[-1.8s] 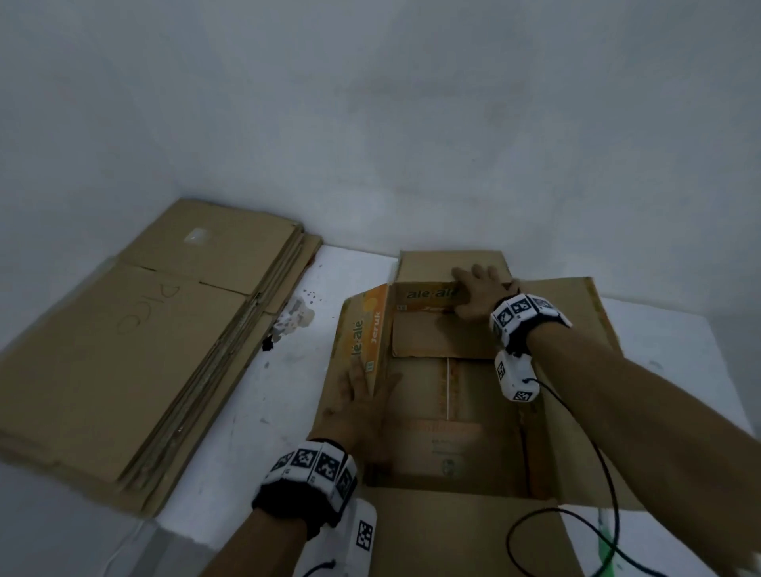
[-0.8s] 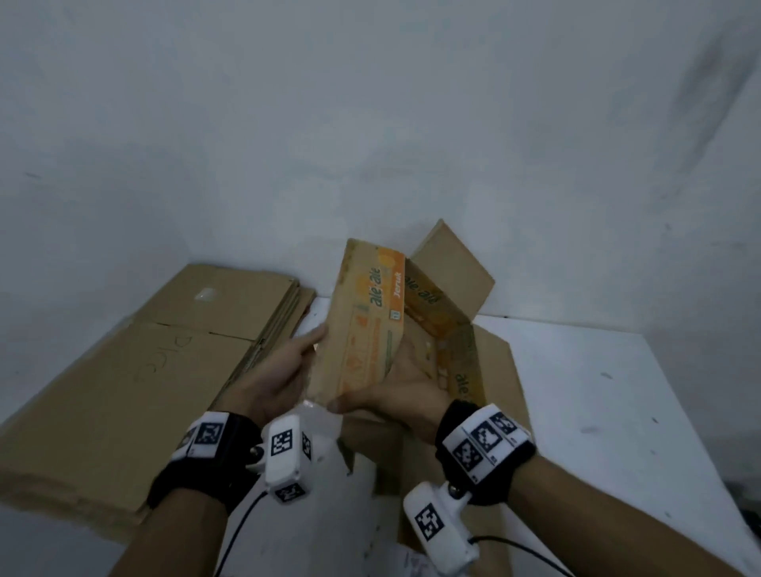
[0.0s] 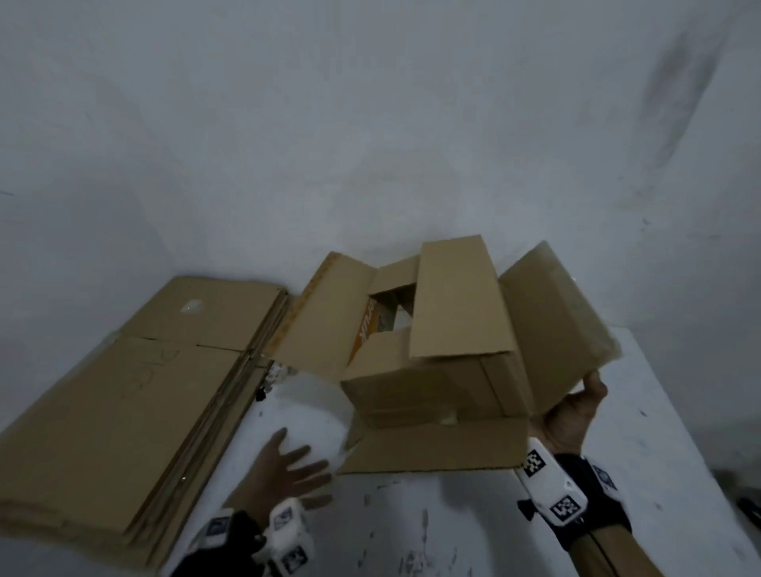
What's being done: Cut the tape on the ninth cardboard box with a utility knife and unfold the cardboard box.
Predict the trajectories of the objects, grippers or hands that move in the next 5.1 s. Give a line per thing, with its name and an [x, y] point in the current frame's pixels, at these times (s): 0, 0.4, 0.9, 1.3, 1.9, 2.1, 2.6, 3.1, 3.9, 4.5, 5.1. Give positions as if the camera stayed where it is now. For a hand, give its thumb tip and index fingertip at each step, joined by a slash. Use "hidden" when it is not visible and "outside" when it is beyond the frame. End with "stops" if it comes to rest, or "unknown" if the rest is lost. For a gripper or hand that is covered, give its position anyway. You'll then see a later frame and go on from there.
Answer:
cardboard box with orange printed interior: [434, 357] [449, 368] [406, 420] [399, 427] [410, 425] [404, 428] [405, 427] [413, 436] [413, 441] [418, 418] [418, 415]
left hand: [294, 427]/[321, 456] [386, 431]/[372, 436] [315, 476]/[285, 448] [273, 462]/[262, 459] [394, 390]/[399, 383] [381, 420]/[392, 407] [397, 470]/[368, 412] [369, 456]/[374, 425] [372, 479]/[349, 382] [368, 496]/[357, 401] [376, 491]/[356, 401]
right hand: [551, 358]/[513, 336] [587, 391]/[552, 369] [544, 434]/[504, 440] [526, 492]/[521, 492] [444, 413]/[448, 387] [400, 412]/[418, 385] [436, 401]/[453, 370] [532, 447]/[561, 404] [453, 391]/[460, 385] [447, 342]/[454, 301] [499, 362]/[526, 346]

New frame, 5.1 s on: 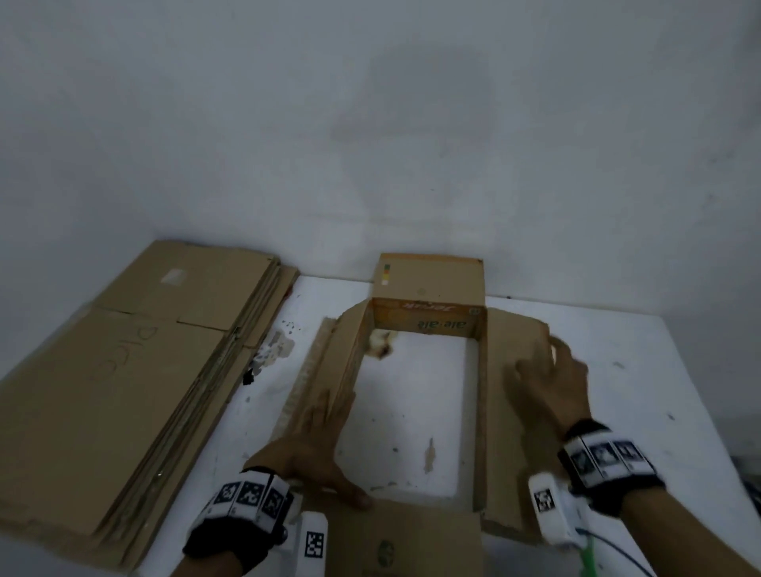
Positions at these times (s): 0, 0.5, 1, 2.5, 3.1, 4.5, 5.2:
cardboard box with orange printed interior: [419, 416] [421, 434] [452, 450] [375, 431] [348, 442] [442, 561] [529, 493]
left hand: [368, 505]/[350, 394] [335, 400]/[327, 358] [353, 440]/[369, 403] [309, 438]/[297, 439] [251, 400]/[249, 398] [474, 413]/[481, 387] [405, 392]/[411, 419]
right hand: [516, 360]/[547, 340] [532, 420]/[531, 397] [483, 297]/[495, 287] [409, 398]/[446, 415] [399, 403]/[440, 416] [420, 330]/[420, 331] [568, 369]/[539, 355]

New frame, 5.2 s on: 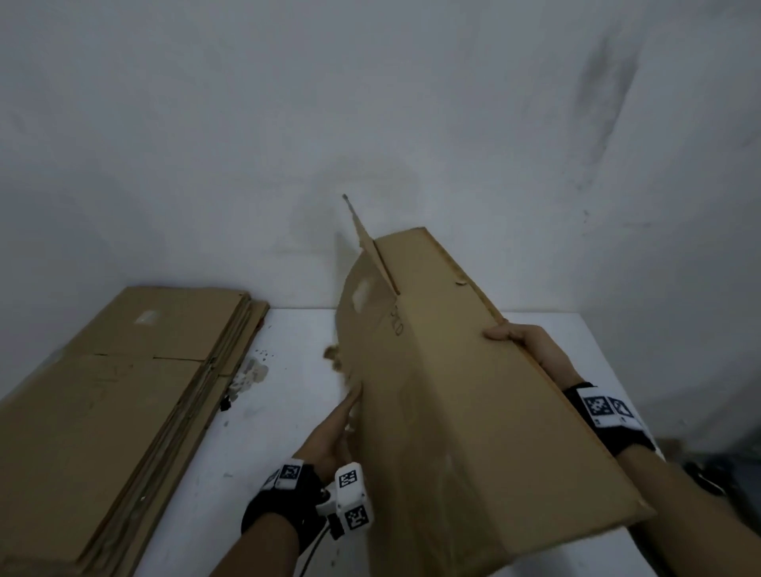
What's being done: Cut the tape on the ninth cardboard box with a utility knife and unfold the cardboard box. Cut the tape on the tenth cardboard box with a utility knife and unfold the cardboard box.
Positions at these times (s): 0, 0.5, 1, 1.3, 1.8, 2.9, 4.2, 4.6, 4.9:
cardboard box with orange printed interior: [452, 410] [369, 422] [236, 390] [137, 393] [46, 405] [186, 362] stops
plain cardboard box with clear tape: hidden hidden hidden hidden hidden hidden [605, 458] [583, 467] [594, 467]
left hand: [369, 383]/[378, 412] [312, 375]/[298, 372] [186, 351]/[165, 338] [39, 392]/[2, 376] outside [300, 352]/[297, 349] [625, 500]/[603, 505] [579, 501]/[552, 512] [603, 495]/[559, 506]
right hand: [484, 337]/[466, 333] [451, 363]/[443, 372] [344, 347]/[338, 347] [246, 346]/[255, 343] [164, 363]/[201, 376] [405, 321]/[411, 342] [701, 497]/[706, 508] [611, 491]/[622, 496] [622, 487]/[622, 491]

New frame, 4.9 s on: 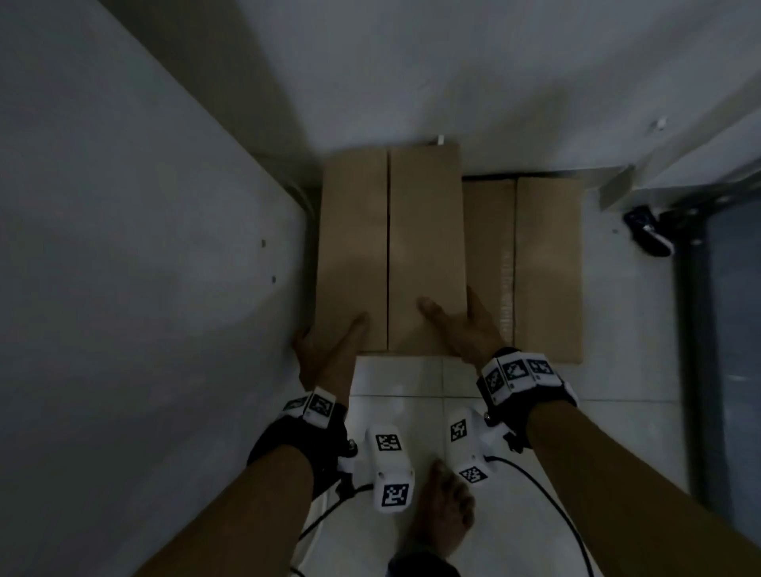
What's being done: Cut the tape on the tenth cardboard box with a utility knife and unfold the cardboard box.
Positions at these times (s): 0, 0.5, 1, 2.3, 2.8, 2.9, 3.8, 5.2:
plain cardboard box with clear tape: [390, 252] [547, 138] hidden hidden hidden hidden hidden hidden
left hand: [374, 311]/[324, 320] [428, 200]/[271, 292] unknown
right hand: [421, 292]/[454, 284] outside/[736, 243] unknown

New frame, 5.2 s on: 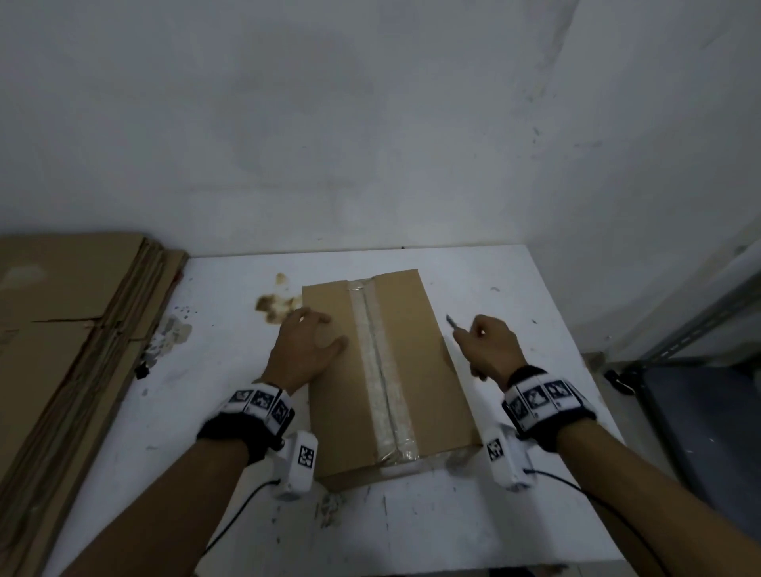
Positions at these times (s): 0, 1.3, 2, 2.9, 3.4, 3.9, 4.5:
plain cardboard box with clear tape: [383, 375] [384, 373] [385, 373] [353, 376] stops
green utility knife: [457, 328] [332, 282] [372, 446] [454, 378] [489, 404] [478, 428] [473, 440]
left hand: [345, 337]/[331, 317] [350, 331]/[335, 296] [350, 332]/[334, 297] [357, 388]/[330, 359] [404, 399]/[398, 344] [417, 376]/[426, 335] [428, 378]/[426, 335]
right hand: [452, 327]/[469, 339] [367, 299]/[369, 295] [409, 456]/[410, 456] [457, 389]/[459, 385] [480, 396]/[478, 400] [454, 418]/[455, 424] [453, 433]/[455, 442]

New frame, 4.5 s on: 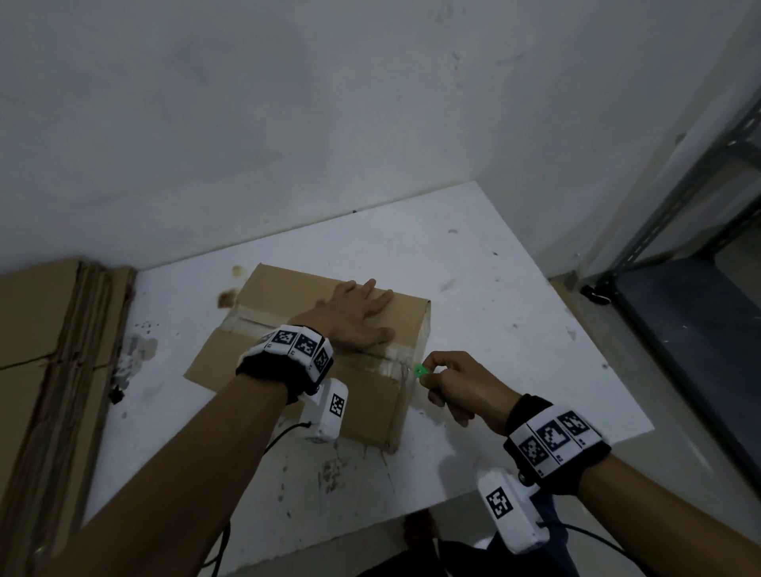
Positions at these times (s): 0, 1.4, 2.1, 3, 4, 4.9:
plain cardboard box with clear tape: [319, 351] [315, 351] [311, 343] [309, 361] [310, 370] [299, 368]
green utility knife: [421, 371] [428, 388] [416, 395] [384, 331] [410, 343] [402, 326]
left hand: [395, 330]/[389, 291] [356, 453]/[378, 345] [360, 436]/[374, 335] [304, 338]/[224, 298] [343, 352]/[349, 281] [368, 325]/[357, 283]
right hand: [427, 375]/[430, 383] [432, 394]/[436, 407] [426, 399]/[429, 410] [383, 345]/[392, 351] [416, 350]/[423, 362] [402, 328]/[403, 345]

